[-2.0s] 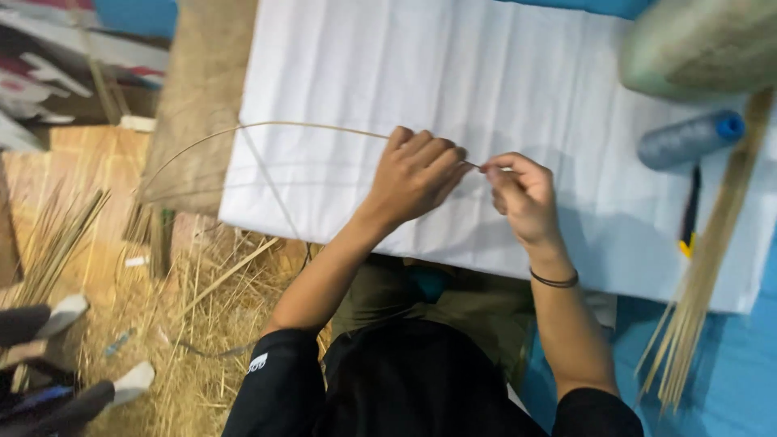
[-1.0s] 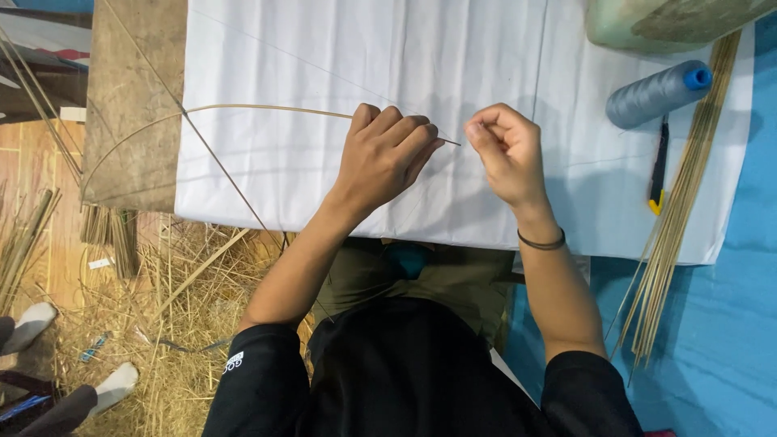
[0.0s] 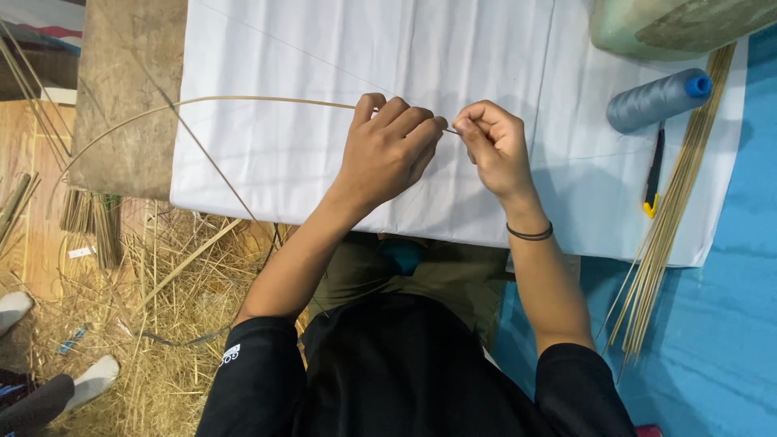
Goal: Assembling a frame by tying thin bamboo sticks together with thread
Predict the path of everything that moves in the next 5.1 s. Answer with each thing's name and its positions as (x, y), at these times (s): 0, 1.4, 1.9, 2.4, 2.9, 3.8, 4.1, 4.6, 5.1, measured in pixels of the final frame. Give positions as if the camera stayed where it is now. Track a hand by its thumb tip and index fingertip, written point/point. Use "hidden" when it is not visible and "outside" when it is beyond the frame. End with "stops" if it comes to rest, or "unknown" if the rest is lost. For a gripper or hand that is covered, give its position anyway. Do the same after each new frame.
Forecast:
bowed bamboo stick frame: (231, 97) (247, 97) (239, 100) (233, 102) (232, 103) (227, 100) stops
thin grey thread: (456, 126) (456, 148) (453, 135) (445, 151) (449, 142) (433, 126) (431, 124) (429, 130) (431, 136)
left hand: (440, 124)/(435, 129) (444, 119)/(448, 125) (438, 121)/(455, 125) (420, 120)/(440, 129) (418, 120)/(436, 126) (428, 123)/(435, 124) (424, 129)/(429, 125) (418, 134)/(426, 131) (420, 127)/(426, 127)
right hand: (460, 119)/(453, 128) (460, 151)/(462, 158) (451, 137)/(451, 142) (462, 167)/(448, 168) (470, 146)/(455, 140) (439, 131)/(436, 109) (436, 131)/(434, 106) (433, 138)/(430, 111) (434, 142)/(436, 109)

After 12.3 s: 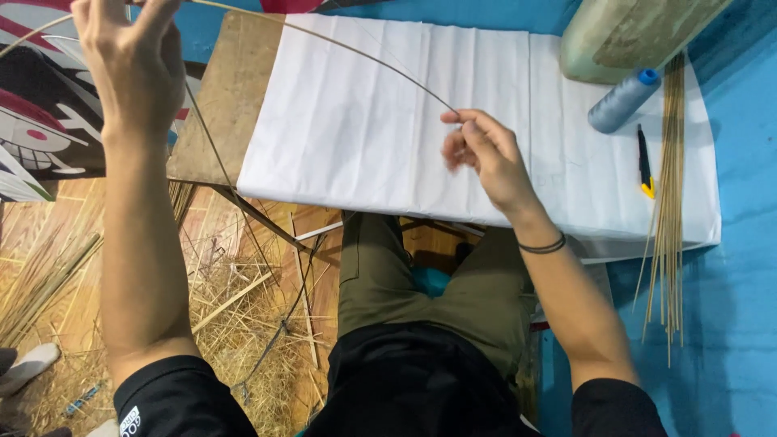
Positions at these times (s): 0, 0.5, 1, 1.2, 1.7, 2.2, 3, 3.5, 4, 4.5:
bowed bamboo stick frame: (249, 12) (236, 21) outside (385, 35) outside outside outside outside outside outside
thin grey thread: hidden hidden hidden hidden (483, 69) outside (475, 5) (482, 15) (505, 4) (513, 5)
left hand: (152, 17)/outside (189, 16)/outside unknown
right hand: (466, 123)/(445, 120) (460, 130)/(458, 141) (472, 136)/(466, 147) (464, 139)/(458, 157) (489, 62)/(479, 78) outside/(491, 8) (515, 10)/(506, 27) (517, 18)/(508, 32) (543, 8)/(529, 28) (564, 16)/(550, 24)

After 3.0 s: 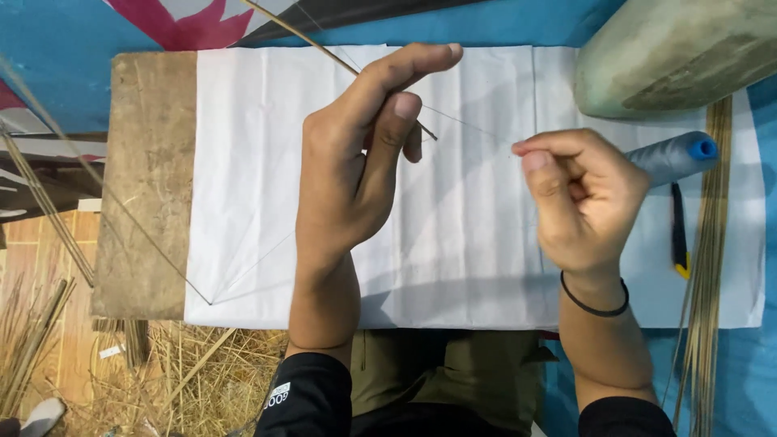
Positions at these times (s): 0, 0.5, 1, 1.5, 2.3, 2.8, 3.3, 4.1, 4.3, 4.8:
bowed bamboo stick frame: (273, 17) (130, 74) (8, 45) (240, 120) (226, 277) (212, 274) (217, 291) (203, 299) (208, 298) (196, 302)
thin grey thread: (467, 124) (479, 144) (515, 126) (529, 127) (484, 245) (487, 255) (511, 259) (496, 252) (487, 292) (494, 301)
left hand: (410, 95)/(442, 62) (421, 101)/(450, 84) (461, 117)/(397, 142) (467, 145)/(389, 151) (423, 234)/(397, 237) (435, 247)/(407, 243) (446, 262)/(420, 263) (443, 267)/(431, 267) (453, 274)/(440, 275) (449, 275)/(439, 278)
right hand: (534, 149)/(517, 156) (537, 165)/(521, 169) (580, 149)/(554, 158) (612, 150)/(587, 151) (515, 242)/(514, 238) (524, 255)/(522, 250) (575, 254)/(569, 257) (551, 239)/(548, 238) (578, 228)/(516, 179) (528, 208)/(492, 150)

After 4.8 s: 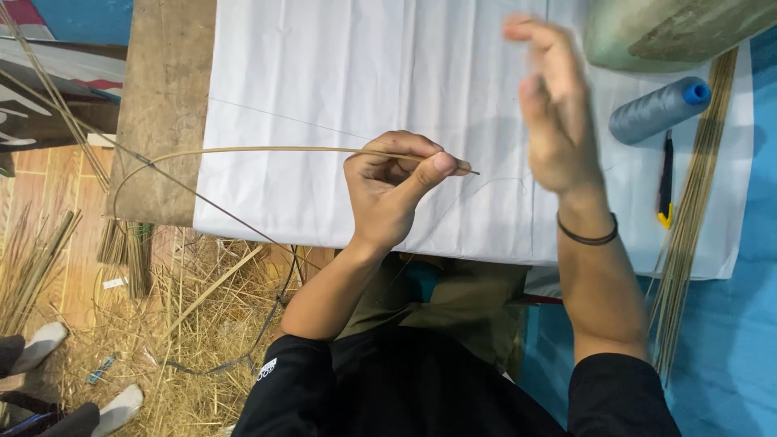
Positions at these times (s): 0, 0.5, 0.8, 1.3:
thin grey thread: (483, 182) (455, 149) (467, 159) (472, 156)
left hand: (446, 157)/(437, 161) (445, 147)/(431, 137) (452, 147)/(434, 133) (453, 155)/(429, 128)
right hand: (521, 83)/(496, 44) (473, 142)/(452, 146) (472, 153)/(466, 147) (479, 153)/(470, 156)

